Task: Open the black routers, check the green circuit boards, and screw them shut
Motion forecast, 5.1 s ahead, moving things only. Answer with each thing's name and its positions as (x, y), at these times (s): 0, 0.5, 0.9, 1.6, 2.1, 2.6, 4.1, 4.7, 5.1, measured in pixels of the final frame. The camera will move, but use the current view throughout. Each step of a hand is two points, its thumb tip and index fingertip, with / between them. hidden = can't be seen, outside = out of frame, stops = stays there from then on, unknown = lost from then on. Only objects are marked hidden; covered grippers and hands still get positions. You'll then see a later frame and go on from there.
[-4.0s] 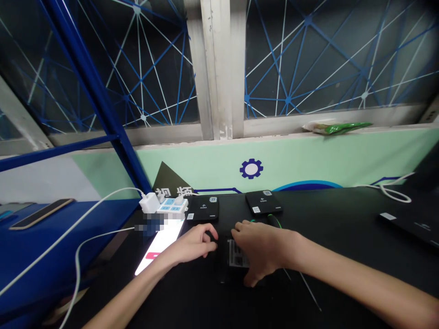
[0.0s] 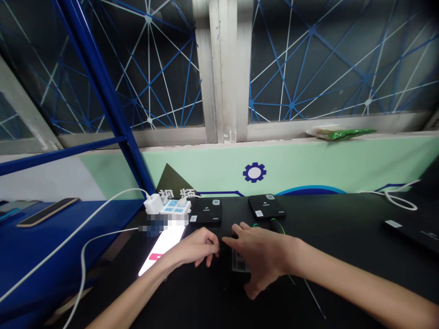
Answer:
black router cover with white label: (241, 261) (240, 259) (240, 255) (240, 252) (240, 229) (222, 215) stops
green circuit board: hidden hidden (240, 274) (240, 274) (240, 274) (240, 274) (242, 259) (244, 254) (241, 256)
black router base shell: hidden hidden hidden hidden (244, 275) (243, 272) (241, 270) stops
left hand: (217, 253)/(217, 259) (214, 251)/(216, 258) (218, 251)/(216, 257) (217, 251)/(216, 258) (222, 257)/(218, 263) (222, 259)/(215, 268) stops
right hand: (251, 303)/(225, 244) (249, 307)/(228, 245) (249, 289)/(230, 239) (248, 282)/(224, 235) (244, 254)/(227, 213) (223, 235)/(213, 202) (260, 263)/(257, 252) (254, 265)/(249, 247) (253, 263)/(249, 248)

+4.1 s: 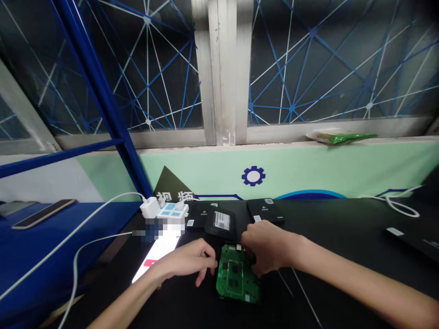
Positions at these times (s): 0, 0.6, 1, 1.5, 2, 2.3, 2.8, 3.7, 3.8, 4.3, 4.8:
green circuit board: (238, 274) (240, 268) (237, 269) (236, 276) (234, 275) (236, 274) (247, 268) (249, 264) (249, 265) (253, 268) (247, 275)
right hand: (258, 272)/(255, 260) (252, 274)/(247, 254) (251, 271)/(247, 254) (256, 274)/(256, 264) (258, 269)/(256, 264) (260, 267)/(256, 264) (263, 265)/(259, 260) (263, 264)/(259, 259) (264, 263)/(259, 259) (264, 264)/(260, 260) (263, 268)/(259, 264)

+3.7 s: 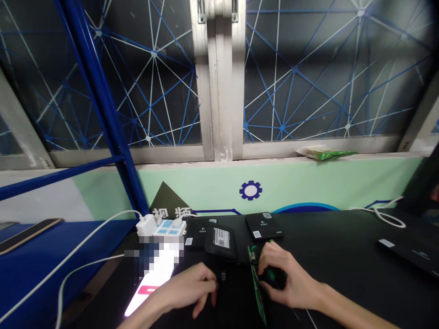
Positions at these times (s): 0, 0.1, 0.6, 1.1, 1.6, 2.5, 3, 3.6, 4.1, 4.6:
green circuit board: (257, 284) (256, 285) (256, 286) (250, 292) (244, 293) (244, 297) (242, 299) stops
black router base shell: (237, 296) (238, 297) (238, 297) (236, 300) (238, 302) (242, 303) (243, 305) (243, 306) stops
left hand: (213, 292)/(214, 309) (212, 292)/(214, 308) (213, 291)/(215, 309) (212, 294)/(214, 312) (211, 294)/(215, 312) (215, 293)/(216, 310) (218, 291)/(213, 315) (217, 292)/(214, 314) (231, 295)/(212, 321) (226, 298)/(210, 323)
right hand: (267, 285)/(262, 280) (268, 285)/(263, 280) (268, 285)/(264, 281) (267, 290)/(263, 286) (263, 289)/(260, 285) (261, 291)/(258, 285) (261, 292)/(258, 286) (259, 283)/(257, 279) (238, 255)/(233, 231) (224, 264)/(218, 223)

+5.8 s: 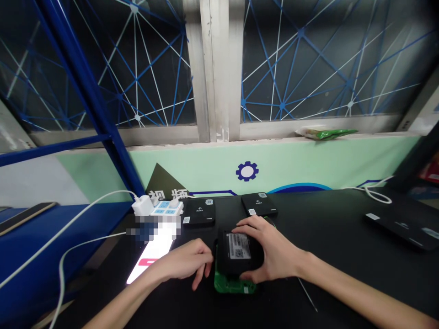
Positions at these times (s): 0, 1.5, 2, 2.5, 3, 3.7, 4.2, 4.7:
black router cover with white label: (239, 250) (235, 263) (235, 263) (234, 262) (233, 262) (233, 263) (235, 261) (236, 261)
left hand: (210, 263)/(206, 279) (208, 262)/(207, 276) (208, 262)/(207, 277) (208, 262)/(207, 277) (209, 262)/(207, 277) (207, 265)/(206, 278) (212, 245)/(198, 250) (225, 255)/(207, 253)
right hand: (246, 281)/(233, 234) (241, 303)/(227, 248) (242, 300)/(225, 249) (237, 296)/(223, 241) (232, 288)/(222, 241) (231, 284)/(220, 242) (262, 214)/(274, 227) (266, 235)/(280, 236)

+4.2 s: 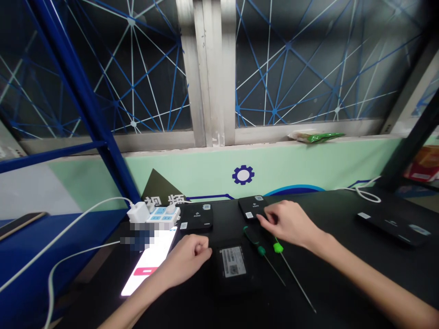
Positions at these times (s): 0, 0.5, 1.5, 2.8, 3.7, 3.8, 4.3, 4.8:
black router cover with white label: (233, 266) (235, 265) (237, 277) (227, 243) (232, 252) stops
bright green and black screwdriver: (280, 250) (279, 250) (256, 221) (267, 207) (254, 221) stops
left hand: (210, 250)/(196, 256) (224, 260)/(206, 259) (228, 287)/(220, 250) (218, 263)/(212, 221) (222, 262)/(218, 227) (222, 262)/(219, 227) (222, 262)/(219, 234) (222, 262)/(218, 232)
right hand: (259, 217)/(272, 229) (264, 238)/(278, 239) (255, 213)/(258, 218) (270, 199)/(272, 203) (257, 210)/(258, 216) (256, 211)/(256, 217) (258, 210)/(259, 215) (254, 214)/(255, 219)

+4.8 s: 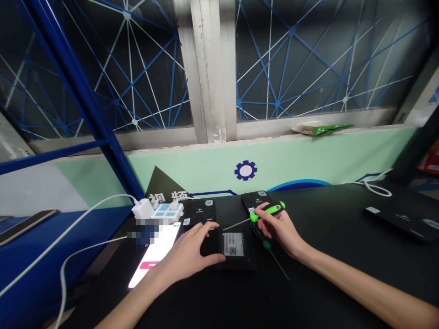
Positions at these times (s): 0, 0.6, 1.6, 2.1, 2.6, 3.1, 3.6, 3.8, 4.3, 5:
bright green and black screwdriver: (254, 218) (252, 221) (243, 210) stops
left hand: (224, 257)/(220, 227) (222, 247)/(217, 229) (226, 246)/(226, 229) (227, 241)/(230, 226) (229, 241)/(231, 226) (229, 242)/(231, 227) stops
right hand: (256, 209)/(257, 214) (254, 217)/(255, 218) (232, 208)/(238, 215) (242, 223)/(239, 225) (242, 221)/(238, 221) (241, 221)/(241, 221) (242, 222)/(239, 225) stops

